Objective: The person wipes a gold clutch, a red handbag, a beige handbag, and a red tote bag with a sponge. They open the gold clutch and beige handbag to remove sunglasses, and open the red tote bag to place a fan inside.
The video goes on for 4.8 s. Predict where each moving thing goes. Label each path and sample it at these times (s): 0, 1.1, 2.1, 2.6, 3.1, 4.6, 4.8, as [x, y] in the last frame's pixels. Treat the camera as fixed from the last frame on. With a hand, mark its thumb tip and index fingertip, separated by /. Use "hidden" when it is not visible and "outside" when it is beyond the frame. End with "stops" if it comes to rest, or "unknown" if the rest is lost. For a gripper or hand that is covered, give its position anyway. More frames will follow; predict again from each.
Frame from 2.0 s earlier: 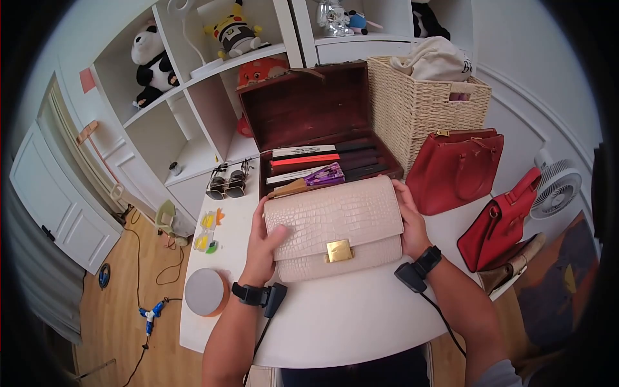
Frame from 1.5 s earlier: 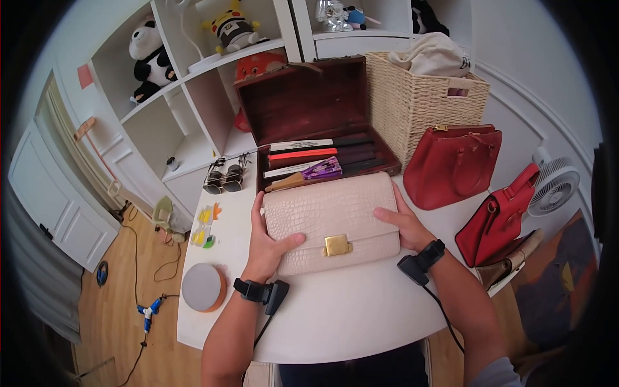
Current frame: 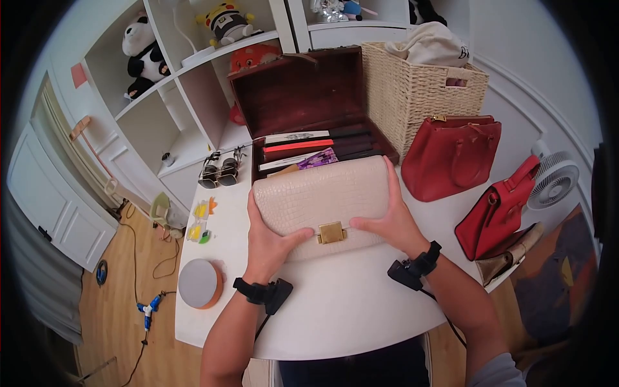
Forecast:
beige crocodile-pattern handbag: [324, 207] [341, 221] [446, 204] [495, 180] [499, 178] [482, 176] [482, 176]
dark red tote bag: [452, 158] [452, 158] [452, 158] [452, 158] [452, 158] [328, 211] [328, 213]
left hand: [312, 232]/[258, 187] [291, 266]/[273, 212] [405, 227]/[391, 183] [477, 185]/[461, 164] [482, 183]/[465, 168] [265, 223]/[242, 181] [258, 223]/[242, 185]
right hand: [353, 221]/[386, 156] [402, 233]/[406, 188] [519, 221]/[522, 186] [520, 223]/[524, 186] [521, 223]/[524, 187] [512, 213]/[511, 205] [412, 189]/[405, 183]

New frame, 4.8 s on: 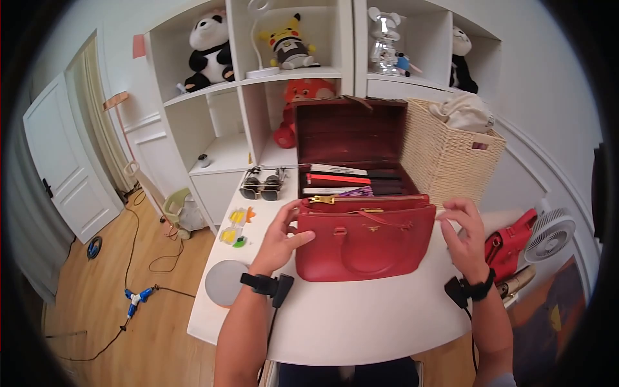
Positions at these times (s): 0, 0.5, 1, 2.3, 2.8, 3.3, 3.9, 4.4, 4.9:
dark red tote bag: [365, 239] [360, 240] [362, 244] [353, 243] [354, 247] [359, 252] [365, 251] stops
yellow novelty sunglasses: [235, 226] [235, 226] [235, 226] [237, 226] [234, 218] [318, 239] [344, 239] [377, 243] [356, 242]
left hand: [313, 235]/[302, 201] [315, 233]/[304, 202] [313, 221]/[302, 207] [229, 243]/[222, 240] [215, 232]/[213, 237] [284, 231]/[285, 230] [351, 225]/[332, 229] [369, 236]/[373, 229] [345, 238]/[352, 234]
right hand: [445, 223]/[441, 217] [401, 205]/[398, 204] [403, 241]/[391, 219] [400, 243]/[391, 220] [400, 250]/[390, 224] [406, 257]/[395, 232] [407, 259]/[396, 236] [405, 251]/[399, 235] [404, 252]/[391, 230]

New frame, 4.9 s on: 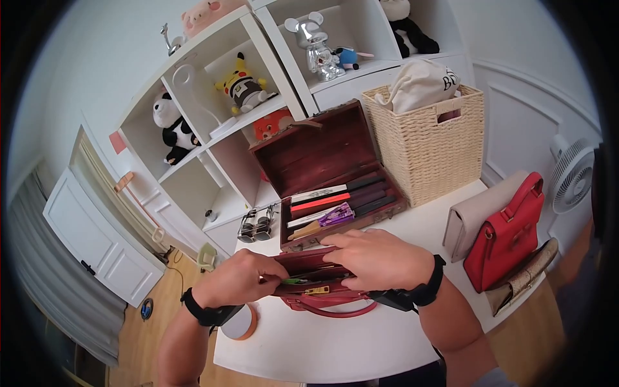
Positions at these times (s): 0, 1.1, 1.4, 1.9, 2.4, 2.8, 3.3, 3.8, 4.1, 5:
purple folding fan with wooden handle: [323, 221] [323, 221] [323, 220] [309, 213] [256, 258] [266, 264] [269, 269] [282, 261] [276, 264] [264, 268]
left hand: [276, 282]/[285, 277] [272, 228]/[276, 225] [292, 238]/[294, 229] [280, 225]/[282, 215] [193, 263]/[193, 241] [217, 263]/[222, 248] [226, 275]/[222, 256] [239, 264]/[234, 243] [237, 267]/[235, 249] [239, 270]/[230, 260]
right hand: [350, 281]/[334, 261] [351, 313]/[363, 290] [348, 305]/[362, 287] [356, 276]/[351, 262] [350, 278]/[349, 255] [351, 279]/[351, 257] [348, 284]/[354, 256] [340, 290]/[363, 258] [342, 294]/[360, 257] [342, 291]/[355, 255]

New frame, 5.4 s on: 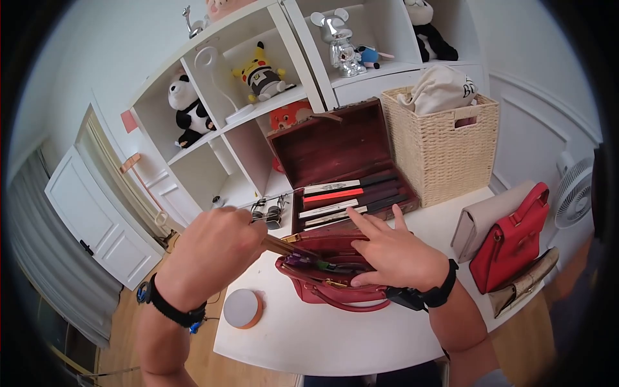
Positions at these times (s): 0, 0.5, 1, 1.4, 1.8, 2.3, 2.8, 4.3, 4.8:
dark red tote bag: [336, 274] [340, 274] [338, 274] [345, 274] [343, 273] [341, 286] [345, 294] [385, 244] [420, 215]
purple folding fan with wooden handle: [292, 253] [288, 252] [280, 253] [277, 260] [277, 256] [308, 270] [339, 276] hidden hidden
left hand: [254, 252]/[245, 241] [260, 260]/[264, 242] [254, 258]/[255, 243] [250, 267]/[254, 256] [250, 265]/[253, 252] [272, 281]/[285, 256] [313, 282]/[315, 265] [343, 258]/[324, 224] [389, 225]/[372, 194]
right hand: [357, 282]/[368, 250] [356, 281]/[375, 253] [374, 298]/[382, 257] [362, 250]/[373, 244] [374, 262]/[369, 270] [377, 275]/[374, 277] [378, 280]/[376, 283] [348, 328]/[362, 321] [353, 314]/[361, 313]

